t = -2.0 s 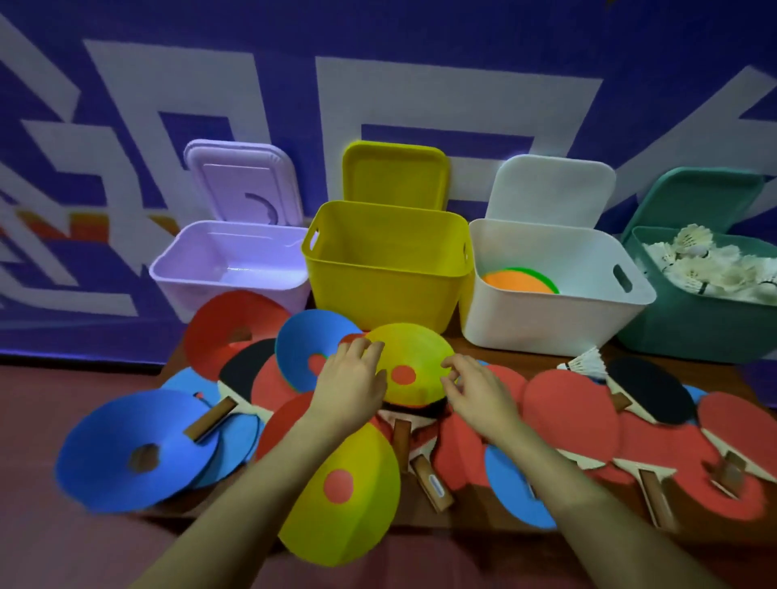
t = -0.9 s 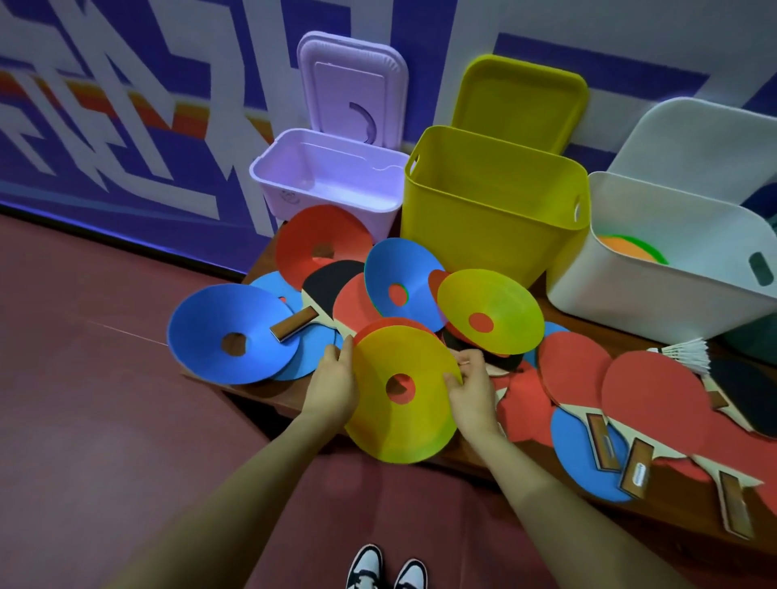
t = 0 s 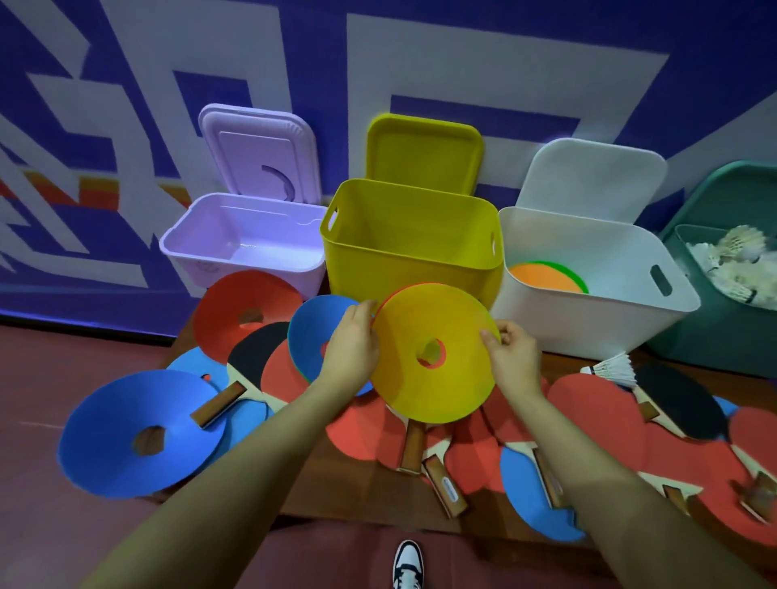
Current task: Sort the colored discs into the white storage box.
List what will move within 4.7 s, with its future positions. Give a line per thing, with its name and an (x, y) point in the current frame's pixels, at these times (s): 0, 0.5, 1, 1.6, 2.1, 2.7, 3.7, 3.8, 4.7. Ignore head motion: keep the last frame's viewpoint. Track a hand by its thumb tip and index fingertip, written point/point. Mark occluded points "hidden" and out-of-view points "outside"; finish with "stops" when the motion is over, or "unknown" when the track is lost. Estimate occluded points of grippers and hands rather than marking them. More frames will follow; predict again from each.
yellow disc cone: (433, 352) (434, 362) (398, 377) (402, 358) (484, 281) (582, 239) (545, 281) stops
red disc cone: (413, 288) (409, 378) hidden hidden hidden hidden hidden hidden hidden
left hand: (370, 324)/(373, 300) (385, 341)/(358, 318) (360, 360)/(338, 336) (348, 356)/(343, 324) (423, 267)/(424, 229) (546, 217)/(547, 196) (444, 269)/(429, 260) (410, 282)/(398, 275) (269, 337)/(270, 302)
right hand: (483, 331)/(483, 334) (479, 357)/(477, 349) (436, 362)/(434, 348) (445, 348)/(446, 314) (531, 278)/(540, 238) (616, 232)/(619, 212) (484, 255)/(477, 249) (450, 263)/(443, 262) (368, 327)/(364, 320)

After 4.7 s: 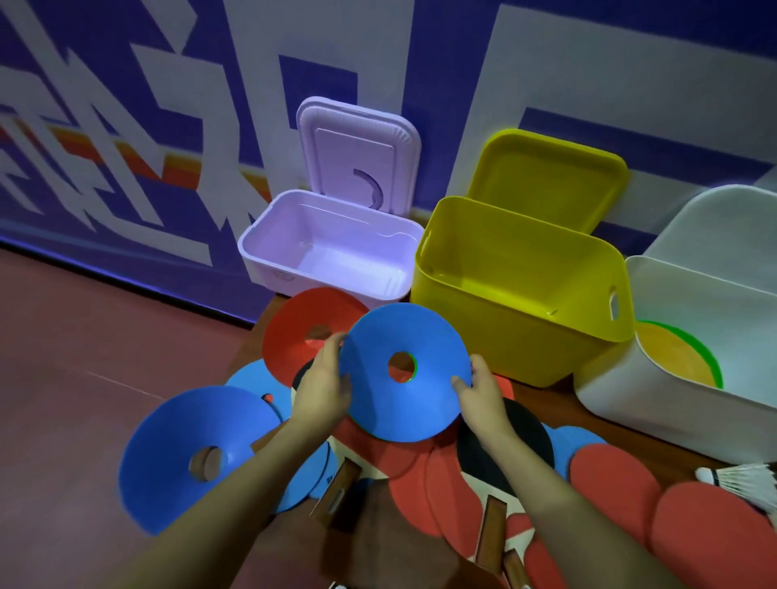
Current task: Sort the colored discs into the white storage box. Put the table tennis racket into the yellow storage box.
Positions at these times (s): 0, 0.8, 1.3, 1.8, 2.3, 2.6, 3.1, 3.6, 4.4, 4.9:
blue disc cone: (404, 370) (333, 356) (319, 347) (319, 307) (416, 294) (546, 283) (714, 299) (658, 358) (657, 351) (657, 351)
red disc cone: (310, 332) (318, 306) (313, 297) (300, 261) (395, 373) (502, 359) (648, 358) hidden hidden hidden
left hand: (344, 375)/(349, 335) (276, 321)/(275, 323) (263, 292)/(272, 295) (247, 248)/(256, 252) (351, 257)/(351, 230) (494, 244)/(497, 215) (681, 260)/(687, 234) (679, 311)/(672, 287) (737, 453)/(713, 419) (766, 521)/(757, 471)
right hand: (453, 380)/(450, 371) (374, 344)/(367, 341) (363, 327)/(353, 323) (362, 280)/(366, 282) (475, 283)/(479, 279) (626, 276)/(642, 250) outside (733, 342)/(731, 325) outside outside

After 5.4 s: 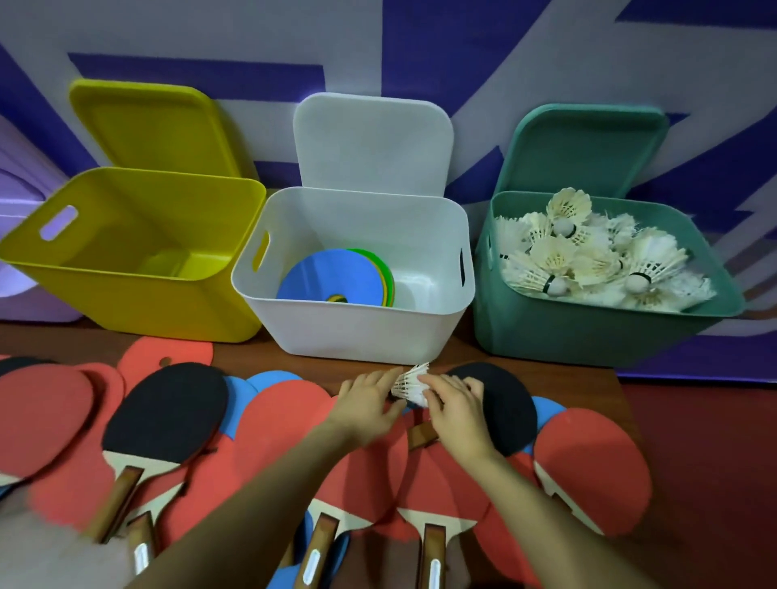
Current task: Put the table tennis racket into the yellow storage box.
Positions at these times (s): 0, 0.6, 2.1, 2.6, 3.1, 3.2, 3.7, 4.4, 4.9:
white shuttlecock: (412, 385) (457, 339) (627, 240) stops
red table tennis racket: (590, 470) (590, 470) (590, 470) (590, 470) (590, 470) (590, 470) (586, 467) (586, 464) (583, 447)
left hand: (405, 394)/(403, 360) (446, 361)/(443, 326) (633, 257)/(616, 226) (661, 283)/(625, 248) (598, 425)/(568, 391) (584, 450)/(562, 413) (587, 530)/(564, 459) (627, 538)/(576, 450) (632, 524)/(565, 440)
right hand: (427, 393)/(416, 382) (487, 339)/(474, 326) (654, 253)/(661, 231) (686, 285)/(666, 264) (605, 432)/(606, 393) (592, 476)/(597, 419) (593, 539)/(605, 445) (634, 488)/(625, 449) (625, 476)/(618, 432)

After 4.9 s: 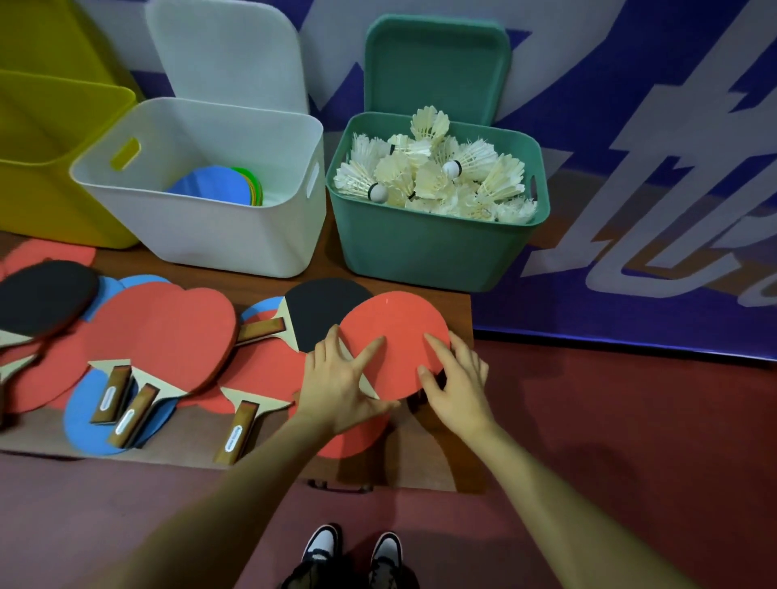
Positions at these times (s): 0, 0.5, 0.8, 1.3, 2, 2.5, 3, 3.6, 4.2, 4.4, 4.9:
red table tennis racket: (392, 344) (251, 313) (152, 306) (120, 311) (107, 315) (109, 304) (49, 282) outside outside (11, 128) outside
red table tennis racket: (186, 340) (186, 340) (186, 340) (191, 333) (193, 332) (198, 334) (154, 326) outside outside (31, 48) (40, 77)
left hand: (400, 398)/(374, 335) (234, 363)/(211, 305) (126, 355)/(99, 304) (90, 359)/(64, 310) (87, 362)/(60, 318) (82, 351)/(72, 302) (35, 341)/(17, 284) outside outside outside/(49, 125) outside
right hand: (418, 366)/(423, 332) (279, 330)/(284, 297) (185, 338)/(230, 301) (112, 362)/(196, 305) (116, 356)/(194, 314) (120, 354)/(191, 324) (52, 359)/(151, 323) outside outside outside/(21, 35) outside/(26, 61)

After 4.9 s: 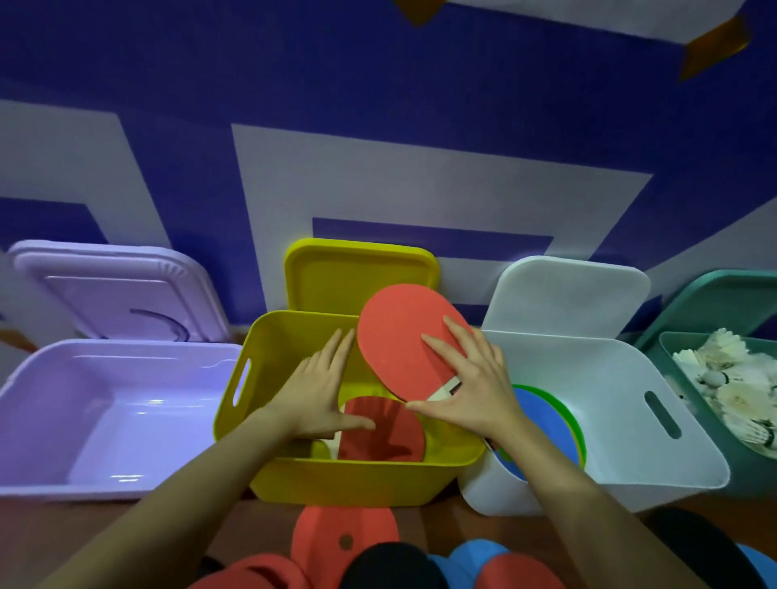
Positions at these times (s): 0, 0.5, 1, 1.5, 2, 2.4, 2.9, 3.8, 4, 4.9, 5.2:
red table tennis racket: (412, 340) (350, 381) (355, 417) (349, 430) (349, 430) (349, 430) (349, 430) (349, 430) (349, 430) (349, 430) hidden
red table tennis racket: outside outside outside outside outside outside outside outside outside (378, 379) (376, 444)
black table tennis racket: (392, 568) (392, 568) (392, 568) (392, 568) (392, 568) outside outside outside (363, 548) (429, 319) (421, 327)
left hand: (379, 422)/(349, 325) (340, 435)/(327, 360) (339, 403)/(336, 361) (345, 460)/(328, 413) outside/(278, 574) outside outside outside outside/(169, 582) (364, 436)/(376, 373) (372, 417)/(353, 334)
right hand: (407, 404)/(422, 333) (361, 442)/(355, 367) (366, 418)/(365, 374) (393, 450)/(387, 416) outside/(395, 580) outside outside outside outside (415, 378)/(445, 318) (411, 384)/(436, 327)

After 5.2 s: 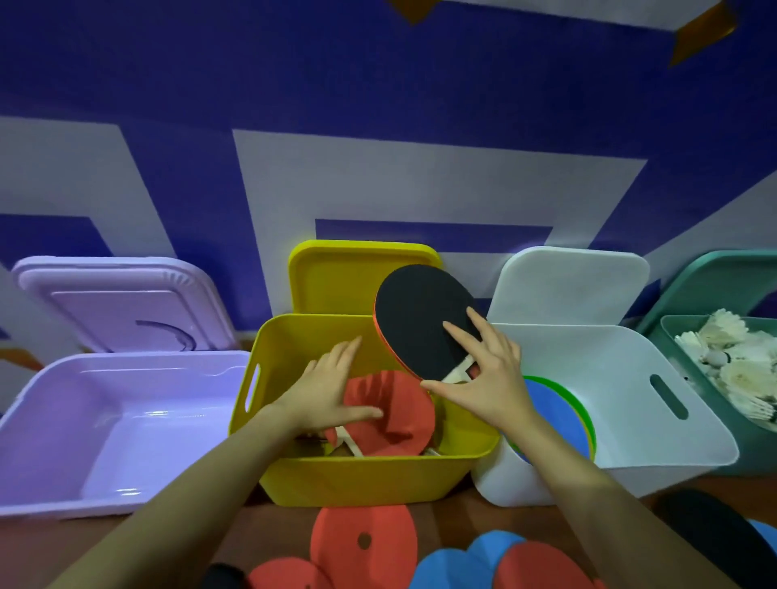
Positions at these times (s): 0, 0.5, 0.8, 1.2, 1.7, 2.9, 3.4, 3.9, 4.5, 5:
black table tennis racket: (427, 322) (372, 366) (362, 389) (358, 409) (355, 402) stops
black table tennis racket: (226, 577) (226, 577) (226, 577) (226, 577) (226, 577) outside outside outside (261, 503) (302, 355)
red table tennis racket: outside outside outside outside outside outside outside outside (402, 567) (451, 380)
left hand: (385, 414)/(360, 333) (361, 423)/(350, 348) (352, 433)/(344, 374) (340, 409)/(338, 368) (270, 534)/(274, 459) outside unknown
right hand: (422, 378)/(443, 322) (381, 429)/(382, 356) (372, 437)/(366, 376) (368, 407)/(367, 374) (313, 543)/(326, 493) outside unknown

